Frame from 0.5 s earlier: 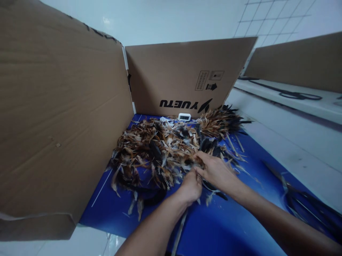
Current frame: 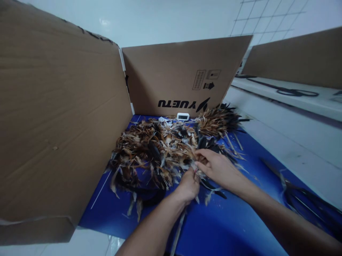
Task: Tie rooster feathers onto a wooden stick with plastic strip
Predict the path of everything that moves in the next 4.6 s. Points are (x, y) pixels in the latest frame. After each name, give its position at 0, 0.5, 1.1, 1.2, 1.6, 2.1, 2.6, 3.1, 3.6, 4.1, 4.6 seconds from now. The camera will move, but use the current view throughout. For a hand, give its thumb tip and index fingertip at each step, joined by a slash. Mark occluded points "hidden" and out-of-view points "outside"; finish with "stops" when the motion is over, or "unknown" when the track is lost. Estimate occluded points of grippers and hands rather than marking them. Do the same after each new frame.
wooden stick with tied feathers: (197, 169) (199, 169) (206, 169) (205, 170) (209, 170) (214, 168) (212, 170) (218, 169) (221, 169) (224, 170) (219, 171)
long plastic strip: (233, 197) (263, 204) (281, 216) (283, 217) (295, 222) (298, 222) (298, 221) (303, 224) (308, 226) (310, 226) (303, 224)
right hand: (199, 162)/(194, 154) (206, 186)/(203, 181) (207, 176)/(207, 185) (207, 176)/(207, 186) (210, 176)/(214, 190) (215, 176)/(218, 189) (215, 178)/(220, 190) (219, 177)/(224, 189) (219, 175)/(225, 192) (224, 174)/(220, 187) (218, 174)/(219, 188)

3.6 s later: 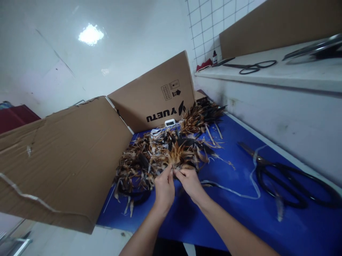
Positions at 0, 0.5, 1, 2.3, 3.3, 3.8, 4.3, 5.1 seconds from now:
wooden stick with tied feathers: (176, 164) (175, 164) (176, 166) (178, 165) (173, 170) (179, 178) (178, 176) (172, 173)
long plastic strip: (240, 195) (240, 195) (238, 195) hidden (181, 184) (184, 184) (188, 184) (207, 191)
brown feather tuft: hidden hidden hidden hidden hidden (154, 150) (148, 143) (175, 167)
left hand: (171, 172)/(172, 164) (177, 169)/(177, 170) (178, 170)/(180, 173) (174, 170)/(177, 175) (176, 177)/(179, 179) (177, 183)/(183, 183) (176, 180)/(181, 183) (172, 173)/(172, 178)

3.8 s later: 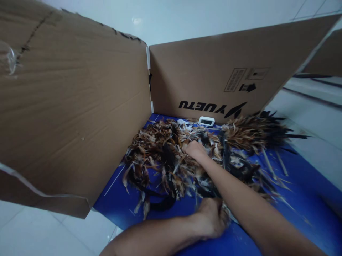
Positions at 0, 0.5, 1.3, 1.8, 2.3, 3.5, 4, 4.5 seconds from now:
wooden stick with tied feathers: (230, 206) (229, 202) (232, 201) (231, 201) (234, 201) hidden (230, 200) (223, 194)
long plastic strip: (241, 221) (252, 228) outside outside outside hidden (231, 226) (234, 228)
brown feather tuft: (185, 145) (197, 137) (238, 194) (237, 194) (240, 195) hidden hidden hidden
brown feather tuft: hidden hidden hidden hidden hidden (158, 169) (164, 159) (250, 197)
left hand: (228, 214)/(233, 215) (227, 208)/(230, 214) (238, 205)/(228, 207) (238, 205)/(230, 207) (239, 211)/(232, 210) unknown
right hand: (184, 148)/(186, 150) (195, 145)/(199, 144) (233, 209)/(234, 211) (230, 204)/(233, 209) (232, 205)/(240, 215) (164, 172)/(162, 176) (167, 163)/(167, 164) (240, 206)/(244, 210)

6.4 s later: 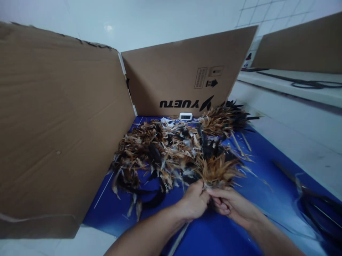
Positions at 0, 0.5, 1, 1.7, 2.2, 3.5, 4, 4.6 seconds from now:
wooden stick with tied feathers: (211, 182) (210, 182) (208, 182) (209, 182) (212, 180) (226, 186) (225, 184) (215, 180)
long plastic strip: (278, 224) (282, 228) (277, 221) (281, 220) (299, 228) (312, 231) (308, 229) (293, 223)
left hand: (212, 192)/(214, 191) (210, 190)/(211, 189) (211, 189)/(211, 187) (207, 190)/(213, 185) (206, 191)/(207, 179) (234, 188)/(216, 173) (233, 189)/(232, 194) (214, 184)/(215, 194)
right hand: (207, 189)/(219, 202) (215, 193)/(221, 200) (215, 196)/(214, 195) (212, 190)/(215, 198) (214, 188)/(217, 195) (226, 188)/(218, 189) (224, 186)/(223, 195) (215, 186)/(220, 195)

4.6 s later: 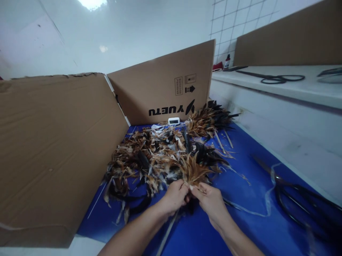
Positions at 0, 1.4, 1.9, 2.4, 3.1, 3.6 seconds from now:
wooden stick with tied feathers: (191, 181) hidden hidden hidden (183, 182) (184, 183)
long plastic strip: (251, 212) hidden hidden hidden (238, 212) (236, 210)
brown feather tuft: hidden hidden (121, 184) (147, 162) (188, 175) (189, 176)
right hand: (190, 186)/(196, 194) (142, 190)/(137, 193) (127, 184)/(126, 187) (142, 166)/(148, 163) (184, 185)/(189, 182) (185, 186)/(189, 187)

